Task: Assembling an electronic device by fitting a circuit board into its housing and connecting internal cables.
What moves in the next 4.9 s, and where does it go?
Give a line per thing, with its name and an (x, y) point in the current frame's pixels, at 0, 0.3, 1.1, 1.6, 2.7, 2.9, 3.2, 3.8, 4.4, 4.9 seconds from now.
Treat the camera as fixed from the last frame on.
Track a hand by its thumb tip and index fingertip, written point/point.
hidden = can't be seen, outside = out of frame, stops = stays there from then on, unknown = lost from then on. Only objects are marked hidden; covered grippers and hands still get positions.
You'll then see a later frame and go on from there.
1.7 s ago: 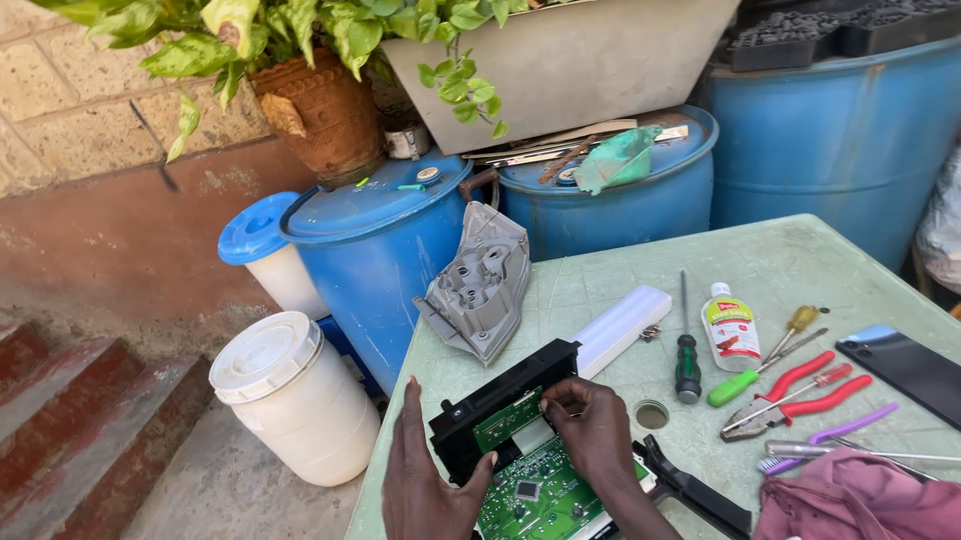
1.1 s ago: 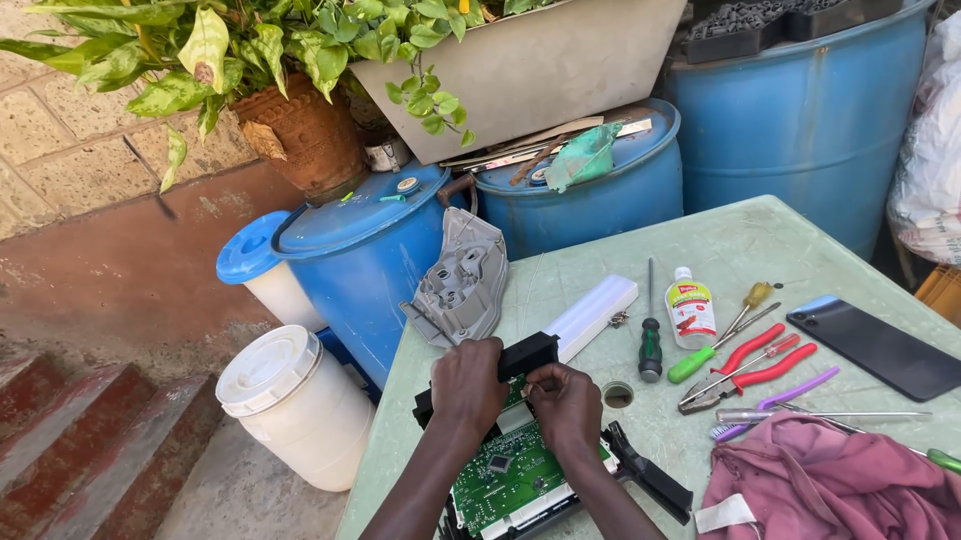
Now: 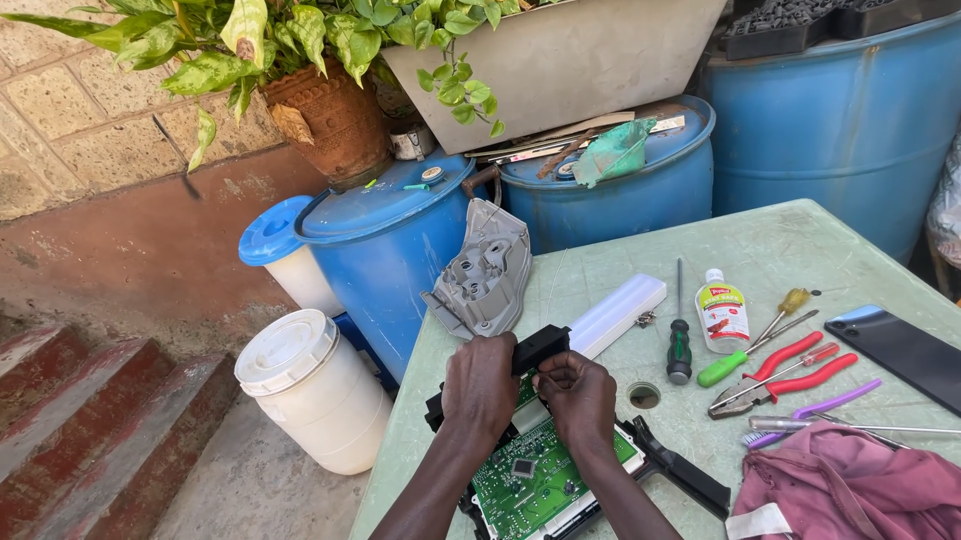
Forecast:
right hand: (532, 380)/(537, 373) (529, 382)/(534, 372) (530, 377)/(533, 378) (534, 385)/(535, 383) (546, 384)/(550, 392) (546, 382)/(546, 390) (573, 378)/(563, 359) (676, 538)/(669, 511) (665, 513)/(666, 515) outside/(674, 536)

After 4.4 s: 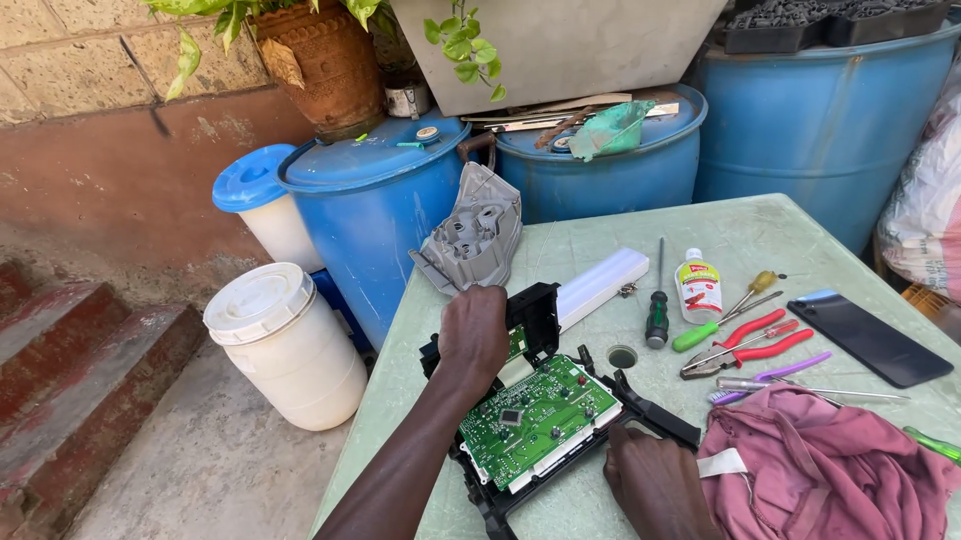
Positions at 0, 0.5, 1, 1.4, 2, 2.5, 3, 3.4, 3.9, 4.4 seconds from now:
left hand: (473, 320)/(495, 313) (478, 325)/(497, 315) (477, 326)/(496, 320) (487, 336)/(497, 322) (509, 352)/(500, 322) (494, 341)/(502, 323) (511, 351)/(503, 323) (508, 351)/(502, 320) (492, 339)/(501, 321) (492, 336)/(501, 325)
right hand: (625, 461)/(625, 462) (635, 494)/(632, 481) (565, 378)/(561, 374) (532, 351)/(526, 341) (530, 359)/(525, 354) (534, 360)/(529, 357) (537, 359)/(529, 352) (527, 358)/(530, 357) (538, 360)/(529, 359) (539, 358)/(529, 355)

